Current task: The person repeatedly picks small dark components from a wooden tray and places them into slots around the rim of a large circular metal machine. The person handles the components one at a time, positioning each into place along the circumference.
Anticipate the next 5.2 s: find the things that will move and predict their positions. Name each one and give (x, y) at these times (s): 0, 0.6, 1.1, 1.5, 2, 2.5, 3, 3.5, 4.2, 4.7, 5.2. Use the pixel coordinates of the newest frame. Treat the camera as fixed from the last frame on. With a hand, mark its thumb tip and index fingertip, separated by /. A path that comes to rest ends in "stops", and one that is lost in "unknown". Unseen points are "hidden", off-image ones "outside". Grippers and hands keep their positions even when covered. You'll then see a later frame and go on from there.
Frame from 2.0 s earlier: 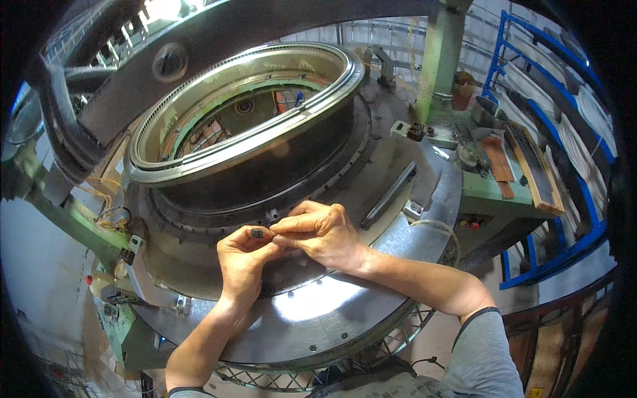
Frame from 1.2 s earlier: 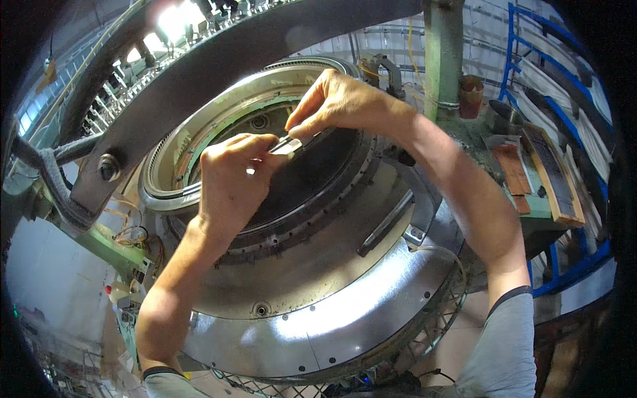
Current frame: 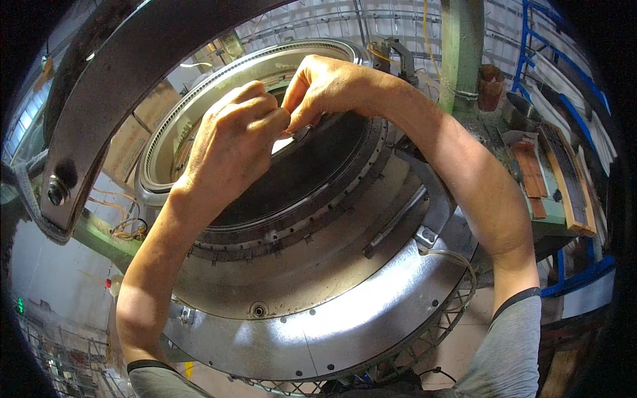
left hand: (269, 134)/(274, 131) (276, 127)/(275, 126) (280, 126)/(279, 126) (285, 128)/(293, 123) (285, 137)/(269, 131) (289, 131)/(277, 122) (289, 132)/(274, 124) (291, 134)/(276, 126) (288, 133)/(274, 130) (300, 144)/(293, 117) (308, 134)/(295, 111)
right hand: (288, 134)/(280, 125) (287, 133)/(283, 125) (287, 133)/(284, 126) (295, 127)/(288, 122) (289, 127)/(284, 118) (289, 128)/(286, 120) (289, 127)/(285, 119) (292, 126)/(287, 118) (291, 123)/(293, 117) (296, 119)/(294, 113) (301, 92)/(300, 89)

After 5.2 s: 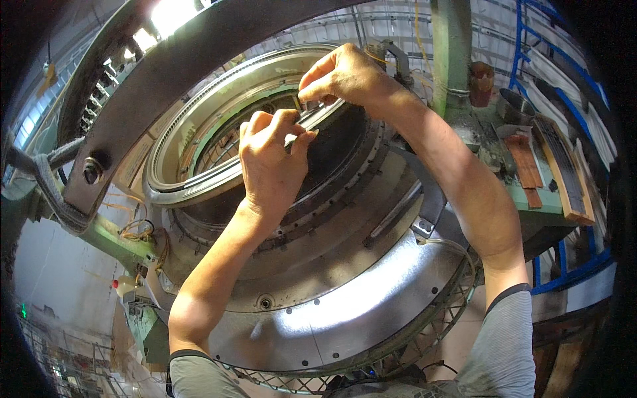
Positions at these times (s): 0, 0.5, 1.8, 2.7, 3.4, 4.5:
small stack of thin metal sinkers: (297, 135) (291, 119) (260, 158) (306, 277) (320, 287) (310, 271)
left hand: (309, 133)/(296, 112) (298, 121)/(289, 105) (266, 146)/(253, 121) (310, 280)/(303, 271) (311, 281)/(311, 265) (315, 278)/(314, 266)
right hand: (301, 95)/(300, 92) (322, 91)/(323, 86) (355, 182)/(354, 175) (308, 274)/(302, 264) (497, 230)/(497, 234) (484, 237)/(488, 229)

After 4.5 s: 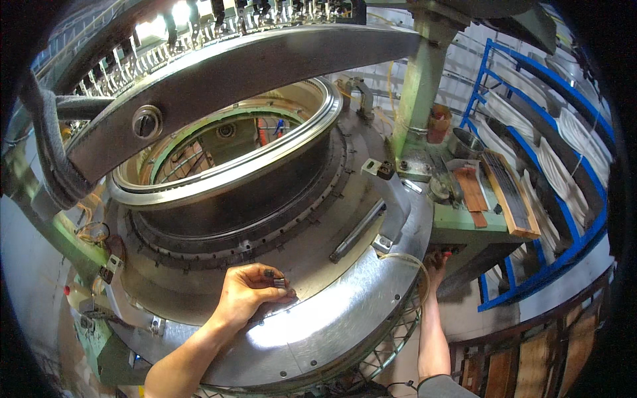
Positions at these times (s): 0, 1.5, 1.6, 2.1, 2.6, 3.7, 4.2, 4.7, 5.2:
small stack of thin metal sinkers: (280, 284) (263, 263) (263, 263) (266, 260) (220, 306) (152, 189) (157, 188) stops
left hand: (285, 291)/(283, 279) (266, 271)/(258, 255) (266, 270)/(258, 254) (270, 270)/(260, 260) (231, 322)/(224, 312) (143, 186)/(147, 180) (155, 188)/(146, 186) stops
right hand: (431, 258)/(434, 251) (441, 256)/(444, 252) (437, 256)/(442, 252) (444, 251)/(443, 246) (224, 309)/(217, 291) (138, 177)/(146, 170) (157, 190)/(166, 181) stops

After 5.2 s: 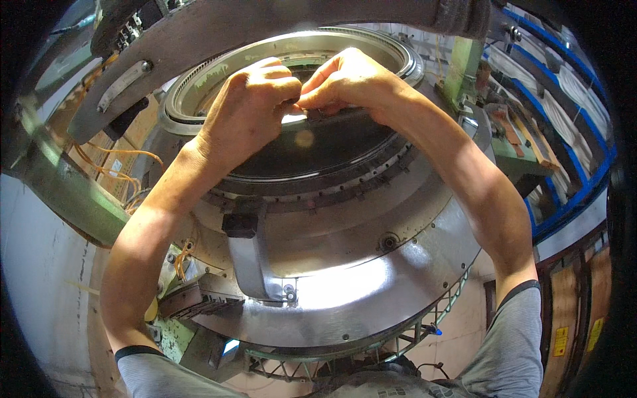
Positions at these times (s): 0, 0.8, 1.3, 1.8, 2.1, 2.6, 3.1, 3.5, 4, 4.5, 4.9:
small stack of thin metal sinkers: (296, 106) (311, 105) (321, 104) (326, 102) (326, 102) (333, 101) (335, 99) (338, 98) (338, 92) (310, 103) (313, 105)
left hand: (293, 105)/(290, 102) (305, 102)/(308, 100) (318, 101)/(321, 97) (319, 99)/(323, 94) (319, 100)/(324, 95) (327, 100)/(333, 93) (326, 103)/(334, 94) (327, 102)/(335, 94) (334, 99)/(336, 82) (309, 107)/(302, 90) (311, 103)/(312, 84)
right hand: (299, 105)/(302, 102) (315, 102)/(313, 97) (324, 99)/(323, 96) (327, 101)/(324, 94) (326, 100)/(324, 94) (332, 99)/(331, 93) (336, 98)/(336, 93) (339, 98)/(338, 91) (348, 95)/(347, 84) (318, 123)/(322, 107) (326, 121)/(330, 108)

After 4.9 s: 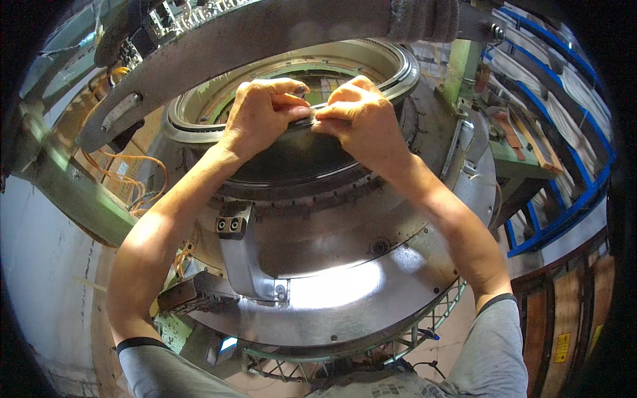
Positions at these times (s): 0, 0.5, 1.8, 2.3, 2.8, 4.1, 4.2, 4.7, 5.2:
small stack of thin metal sinkers: (307, 112) (319, 107) hidden hidden hidden (532, 188) (532, 188) (534, 186) hidden
small stack of thin metal sinkers: hidden hidden hidden hidden hidden hidden hidden (543, 144) (554, 160)
left hand: (304, 111)/(305, 92) (316, 107)/(316, 92) (263, 109)/(268, 89) (436, 198)/(422, 164) (505, 235)/(511, 217) (533, 192)/(531, 185) (533, 191)/(531, 185) (535, 189)/(532, 183) (555, 169)/(545, 161)
right hand: (317, 129)/(321, 116) (328, 125)/(330, 113) (510, 234)/(508, 232) (560, 166)/(559, 163) (552, 174)/(551, 165) (549, 156)/(549, 152) (549, 156)/(549, 152) (550, 155)/(548, 153) (561, 167)/(560, 161)

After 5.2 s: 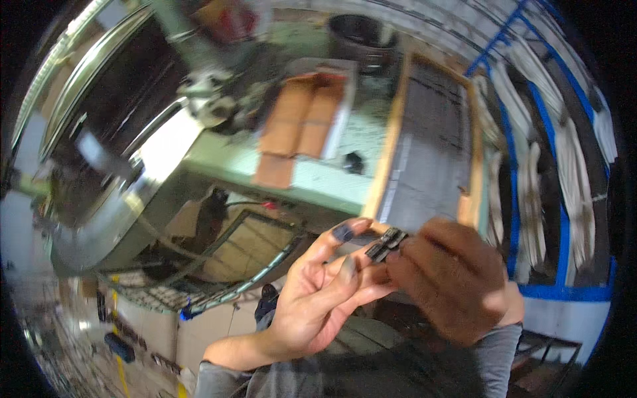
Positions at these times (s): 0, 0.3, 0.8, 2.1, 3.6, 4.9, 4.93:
small stack of thin metal sinkers: (386, 245) (206, 256) (89, 256) (79, 241) (76, 237) (43, 151) (43, 151)
left hand: (343, 271)/(356, 224) (193, 273)/(206, 238) (91, 261)/(93, 246) (76, 246)/(85, 217) (76, 244)/(74, 232) (39, 153)/(35, 154) (39, 152)/(36, 154)
right hand: (407, 274)/(399, 262) (252, 296)/(207, 274) (100, 264)/(81, 253) (82, 252)/(70, 224) (82, 250)/(71, 228) (45, 151)/(50, 140) (45, 150)/(51, 139)

